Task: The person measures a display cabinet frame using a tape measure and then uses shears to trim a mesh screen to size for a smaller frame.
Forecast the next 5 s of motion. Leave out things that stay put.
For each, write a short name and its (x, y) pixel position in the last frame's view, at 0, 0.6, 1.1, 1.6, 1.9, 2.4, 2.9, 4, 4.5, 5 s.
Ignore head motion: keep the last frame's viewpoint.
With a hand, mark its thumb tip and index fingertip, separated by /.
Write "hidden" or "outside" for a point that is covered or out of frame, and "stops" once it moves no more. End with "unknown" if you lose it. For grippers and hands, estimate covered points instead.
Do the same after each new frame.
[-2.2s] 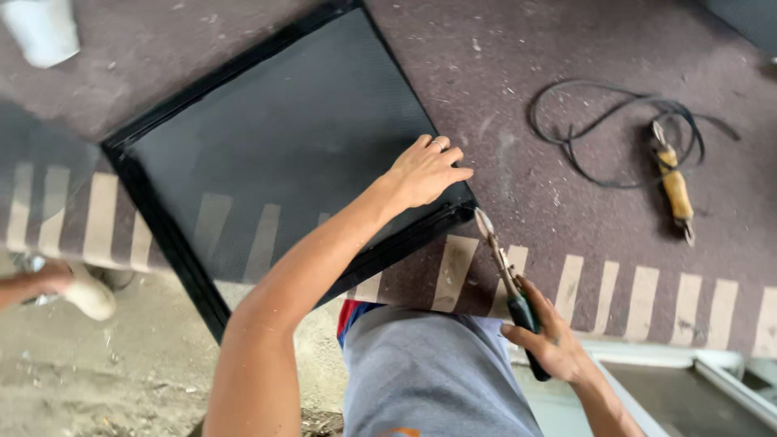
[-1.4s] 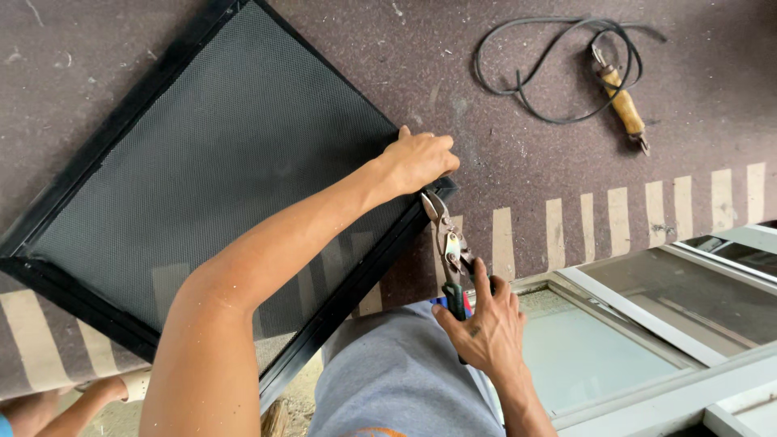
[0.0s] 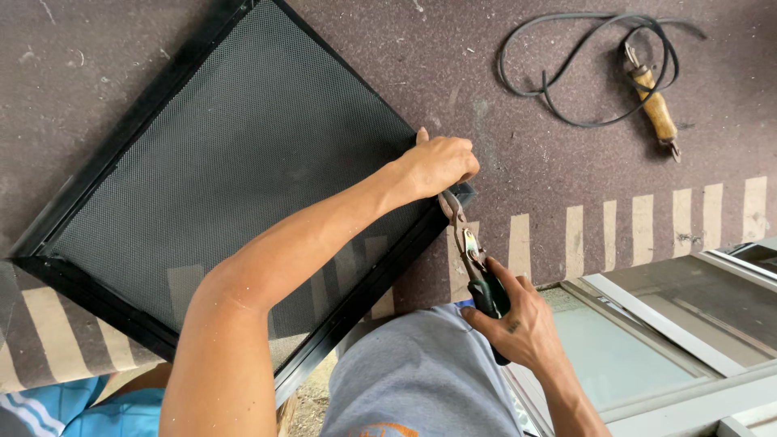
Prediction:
green-handled tin snips: (476, 265) (477, 260) (485, 252) (483, 248) (482, 244) (481, 240) (472, 232) (462, 226) (455, 218) (451, 210)
small black frame with mesh screen: (243, 182) (246, 182) (250, 183) (244, 189) (251, 194) (253, 192) (251, 197) (254, 195) stops
left hand: (457, 174)/(447, 184) (451, 173)/(447, 182) (446, 172)/(447, 179) (431, 140)/(439, 127) (395, 183)/(356, 147) (400, 189)/(359, 149) (402, 192)/(361, 150) (404, 196)/(368, 149) stops
right hand: (466, 315)/(494, 261) (472, 310)/(492, 254) (484, 301)/(502, 245) (483, 293)/(497, 239) (486, 290)/(499, 236) (485, 285)/(499, 229) (476, 278)/(492, 222) (464, 263)/(477, 217) (458, 256)/(470, 214) (451, 248)/(471, 202)

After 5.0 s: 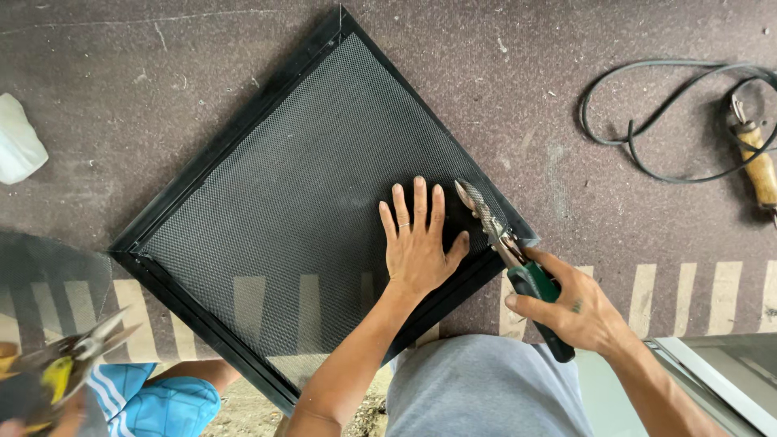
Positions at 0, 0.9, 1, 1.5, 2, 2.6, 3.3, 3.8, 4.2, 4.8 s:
green-handled tin snips: (512, 259) (507, 247) (507, 245) (500, 241) (491, 233) (486, 227) (475, 213) (470, 207) (472, 210) (466, 205)
left hand: (464, 237)/(436, 187) (465, 238)/(435, 188) (465, 237)/(436, 188) (465, 240)/(436, 191) (462, 238)/(434, 191) (462, 238)/(435, 191) (457, 238)/(435, 192) (452, 239)/(439, 196) (373, 159)/(352, 129) (358, 117)/(323, 85)
right hand: (510, 301)/(533, 251) (506, 284)/(524, 235) (507, 286)/(528, 243) (496, 279)/(518, 238) (492, 268)/(510, 233) (484, 256)/(500, 224) (478, 239)/(489, 209) (472, 235)/(488, 204) (473, 237)/(492, 222) (462, 225)/(485, 210)

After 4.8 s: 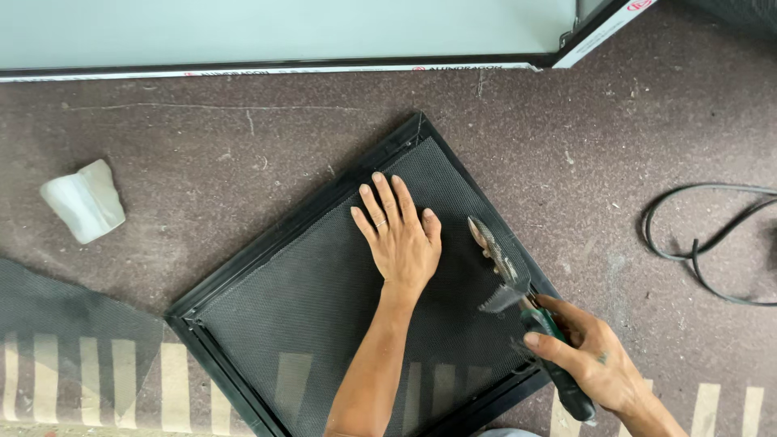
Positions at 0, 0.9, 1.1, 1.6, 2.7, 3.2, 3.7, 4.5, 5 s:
green-handled tin snips: (527, 306) (522, 300) (515, 292) (508, 282) (497, 265) (489, 252) (483, 238) (478, 232) (466, 214)
right hand: (527, 332)/(542, 310) (521, 326)/(542, 298) (514, 320)/(535, 296) (511, 317)/(529, 282) (495, 295)/(519, 261) (491, 288)/(520, 245) (487, 273)/(515, 235) (483, 260)/(509, 230) (472, 246)/(502, 221)

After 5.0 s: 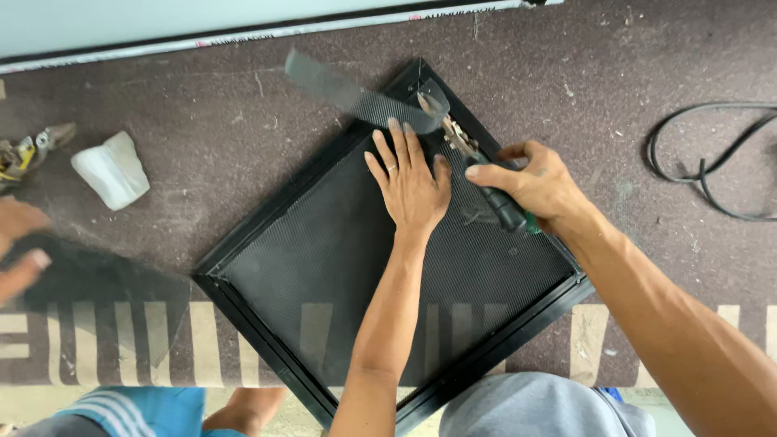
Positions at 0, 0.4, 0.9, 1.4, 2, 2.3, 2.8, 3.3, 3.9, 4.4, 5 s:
green-handled tin snips: (470, 152) (468, 152) (465, 151) (641, 191) (704, 229) (704, 231) (709, 231) (711, 237) (623, 280) (603, 179) (582, 197)
small black frame with mesh screen: (395, 255) (397, 258) (399, 256) (402, 258) (402, 258) (402, 258) (402, 258) (317, 299) (336, 291) (318, 279) (318, 280)
narrow strip of mesh: (367, 104) (367, 104) (367, 104) (379, 173) (370, 169) (370, 143) (750, 138) stops
left hand: (440, 159)/(407, 129) (442, 159)/(406, 128) (440, 159)/(406, 125) (427, 160)/(407, 131) (394, 184)/(379, 166) (397, 175)/(374, 155) (715, 195)/(687, 139) (468, 296)/(444, 276) (481, 256)/(470, 242) (482, 207)/(485, 194) (476, 200)/(482, 189)
right hand: (477, 178)/(506, 160) (475, 173)/(502, 155) (469, 170)/(494, 142) (621, 231)/(681, 189) (669, 275)/(746, 255) (665, 275)/(736, 254) (658, 309)/(751, 244) (740, 293)/(733, 226) (658, 339)/(640, 278) (687, 221)/(638, 154) (661, 233)/(609, 158)

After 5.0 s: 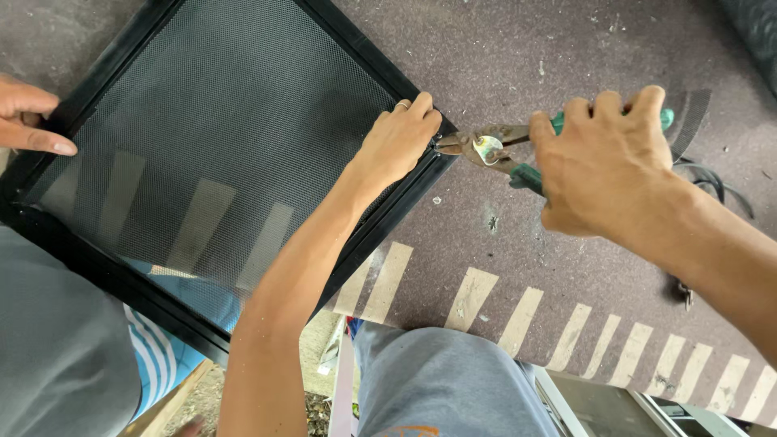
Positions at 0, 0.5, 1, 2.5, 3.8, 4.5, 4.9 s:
green-handled tin snips: (516, 152) (494, 139) (446, 161) (489, 147) (588, 284) (583, 291) (583, 291)
small black frame with mesh screen: (221, 152) (213, 148) (224, 171) (221, 166) (255, 169) stops
narrow strip of mesh: (692, 124) (692, 124) (692, 124) (692, 124) (692, 124) (595, 278) (611, 264)
left hand: (420, 137)/(429, 127) (420, 133)/(430, 123) (430, 130)/(434, 123) (429, 141)/(432, 126) (526, 217)/(529, 218) (515, 261)/(508, 247) (507, 263)/(494, 247)
right hand: (566, 203)/(552, 122) (536, 175)/(550, 166) (502, 171)/(497, 146) (536, 196)/(532, 157) (585, 277)/(625, 250) (558, 248)/(577, 222) (570, 272)/(578, 249)

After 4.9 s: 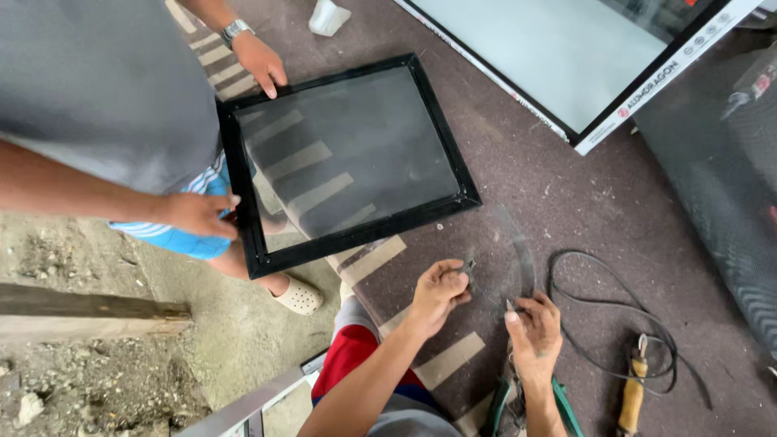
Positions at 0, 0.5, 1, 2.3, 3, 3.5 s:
narrow strip of mesh: (522, 265) (503, 272) (519, 276) outside outside outside
left hand: (463, 278)/(460, 268) (474, 256)/(468, 243) (494, 253)/(493, 244) (604, 430)/(609, 427) outside outside
right hand: (507, 315)/(520, 300) (510, 324)/(520, 324) (523, 336)/(549, 310) outside outside outside

